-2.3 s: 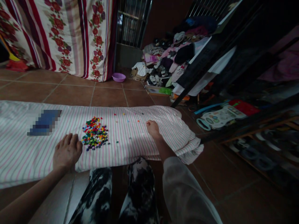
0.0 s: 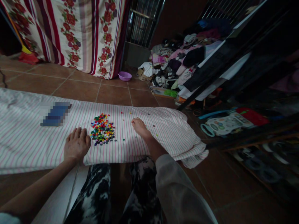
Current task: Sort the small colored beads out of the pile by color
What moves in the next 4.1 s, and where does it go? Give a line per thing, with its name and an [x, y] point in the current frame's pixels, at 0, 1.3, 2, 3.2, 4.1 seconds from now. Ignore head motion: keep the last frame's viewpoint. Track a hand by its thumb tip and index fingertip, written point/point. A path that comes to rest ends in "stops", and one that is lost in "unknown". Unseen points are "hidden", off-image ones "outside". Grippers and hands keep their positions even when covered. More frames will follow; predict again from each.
right hand: [134, 123]/[132, 124] [129, 126]/[125, 126] [125, 126]/[121, 125] [146, 134]/[144, 131] [140, 122]/[137, 119]

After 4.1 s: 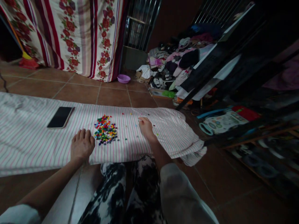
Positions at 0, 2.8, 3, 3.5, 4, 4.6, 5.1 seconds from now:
dark brown bead: hidden hidden hidden hidden hidden [116, 126] [136, 118]
right hand: [142, 122]/[138, 120] [150, 116]/[147, 114] unknown

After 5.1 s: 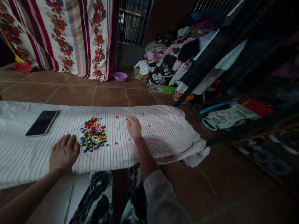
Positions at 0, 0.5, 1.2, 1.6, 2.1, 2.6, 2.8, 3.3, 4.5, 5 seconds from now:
dark brown bead: [127, 118] [149, 125] [148, 125] [148, 124] [148, 124] [149, 124] [148, 124] hidden [148, 126] [148, 126]
right hand: [128, 121]/[125, 119] [151, 125]/[149, 123] [149, 126]/[148, 125] [149, 125]/[148, 124] [150, 125]/[148, 124] [150, 124]/[149, 123] [150, 124]/[149, 123] [137, 119]/[135, 116] [99, 131]/[97, 132] [104, 129]/[100, 128]

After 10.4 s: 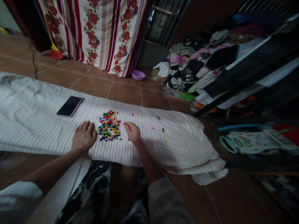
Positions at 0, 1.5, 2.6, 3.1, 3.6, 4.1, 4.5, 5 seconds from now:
dark green bead: [124, 124] [160, 118] [158, 118] stops
dark green bead: hidden hidden hidden [117, 127] [121, 124] [148, 120] [160, 119] [160, 118]
right hand: [126, 125]/[123, 124] [163, 119]/[161, 117] [119, 130]/[119, 130] [117, 130]/[118, 129] [122, 126]/[121, 125] [148, 121]/[146, 120] [160, 121]/[158, 120] [161, 121]/[159, 119]

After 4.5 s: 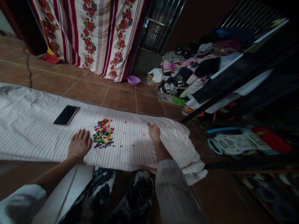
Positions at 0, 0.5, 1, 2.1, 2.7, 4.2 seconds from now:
dark green bead: hidden hidden hidden hidden [109, 129] [150, 126]
right hand: [151, 128]/[149, 126] [152, 127]/[150, 125] [148, 127]/[145, 125] [112, 132]/[109, 132] [111, 131]/[109, 131] [152, 128]/[149, 126]

